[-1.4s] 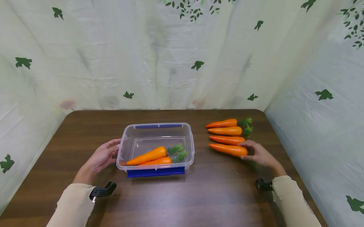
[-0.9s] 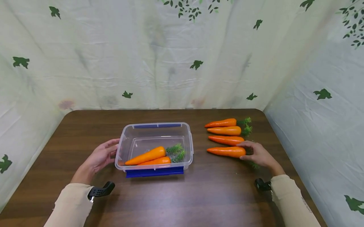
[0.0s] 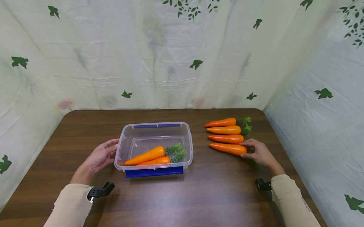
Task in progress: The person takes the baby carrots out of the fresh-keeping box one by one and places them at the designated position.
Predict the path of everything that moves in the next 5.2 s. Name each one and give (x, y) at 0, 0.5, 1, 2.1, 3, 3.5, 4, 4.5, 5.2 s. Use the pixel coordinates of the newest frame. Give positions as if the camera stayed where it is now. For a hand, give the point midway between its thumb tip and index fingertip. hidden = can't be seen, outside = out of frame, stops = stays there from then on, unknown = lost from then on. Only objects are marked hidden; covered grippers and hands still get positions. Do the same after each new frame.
light orange carrot with green top: (150, 155) (150, 155) (150, 155) (150, 155) (150, 155) (148, 156) (151, 151) (153, 142) (168, 140)
right hand: (235, 150) (236, 149) (231, 145) (155, 139) (146, 152) (147, 153) (150, 149) (153, 139) (170, 138)

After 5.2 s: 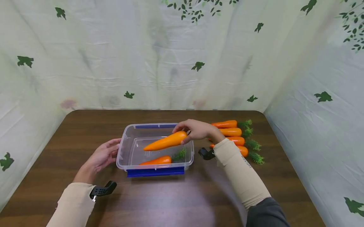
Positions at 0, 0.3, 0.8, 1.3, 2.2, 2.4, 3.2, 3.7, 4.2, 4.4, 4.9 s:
light orange carrot with green top: (169, 141) (183, 137) (205, 136) (224, 144) (236, 157) (236, 159) (235, 159) stops
right hand: (172, 138) (184, 136) (207, 138) (225, 146) (237, 158) (237, 160) (237, 160) (237, 156) (214, 143) (199, 140) (169, 144)

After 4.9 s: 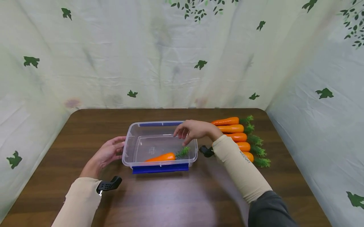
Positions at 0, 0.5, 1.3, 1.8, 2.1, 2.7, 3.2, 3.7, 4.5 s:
dark orange carrot with green top: (164, 158) (164, 158) (164, 158) (156, 160) (155, 158) (161, 141) (179, 136) (213, 142) (237, 160)
right hand: (173, 141) (153, 146) (152, 159) (152, 159) (150, 157) (158, 142) (178, 136) (211, 144) (236, 162)

